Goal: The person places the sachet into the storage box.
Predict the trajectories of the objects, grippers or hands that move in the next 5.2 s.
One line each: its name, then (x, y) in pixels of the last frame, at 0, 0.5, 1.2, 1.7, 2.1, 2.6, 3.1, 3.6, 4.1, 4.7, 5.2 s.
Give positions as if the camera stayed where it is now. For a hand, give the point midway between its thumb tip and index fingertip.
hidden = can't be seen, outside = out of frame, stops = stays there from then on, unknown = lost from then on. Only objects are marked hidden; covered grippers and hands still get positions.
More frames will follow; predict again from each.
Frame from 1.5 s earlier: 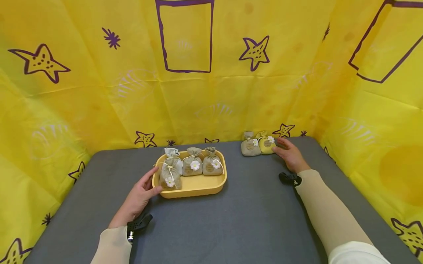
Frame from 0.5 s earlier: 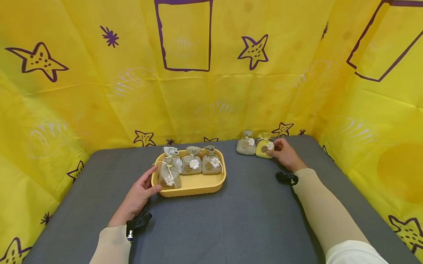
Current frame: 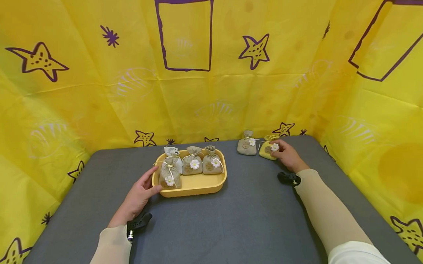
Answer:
yellow sachet with white flower: (268, 149) (269, 150) (270, 149) (258, 148) (231, 149) (197, 167) (189, 176) stops
right hand: (269, 149) (269, 148) (271, 145) (258, 145) (230, 148) (193, 166) (184, 173) (187, 173) (207, 163) (254, 172) (276, 165)

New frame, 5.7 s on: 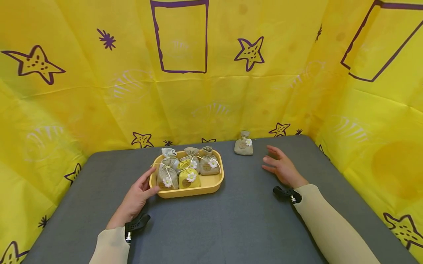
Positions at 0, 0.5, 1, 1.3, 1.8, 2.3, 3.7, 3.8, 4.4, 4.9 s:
beige sachet with white flower: (244, 146) (244, 146) (243, 145) (243, 147) (243, 150) (241, 159) (221, 163) (213, 163) (209, 167) (207, 175)
right hand: (265, 153) (254, 147) (245, 145) (243, 148) (244, 151) (240, 159) (222, 163) (215, 164) (207, 168) (208, 176)

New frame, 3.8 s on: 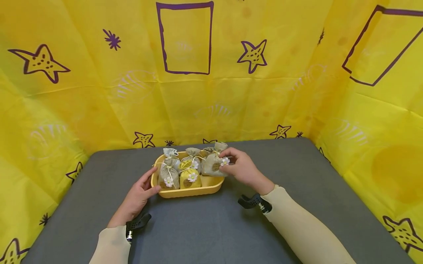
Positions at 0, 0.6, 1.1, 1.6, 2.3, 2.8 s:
beige sachet with white flower: (215, 164) (211, 168) (209, 175) stops
right hand: (217, 164) (209, 168) (209, 176) stops

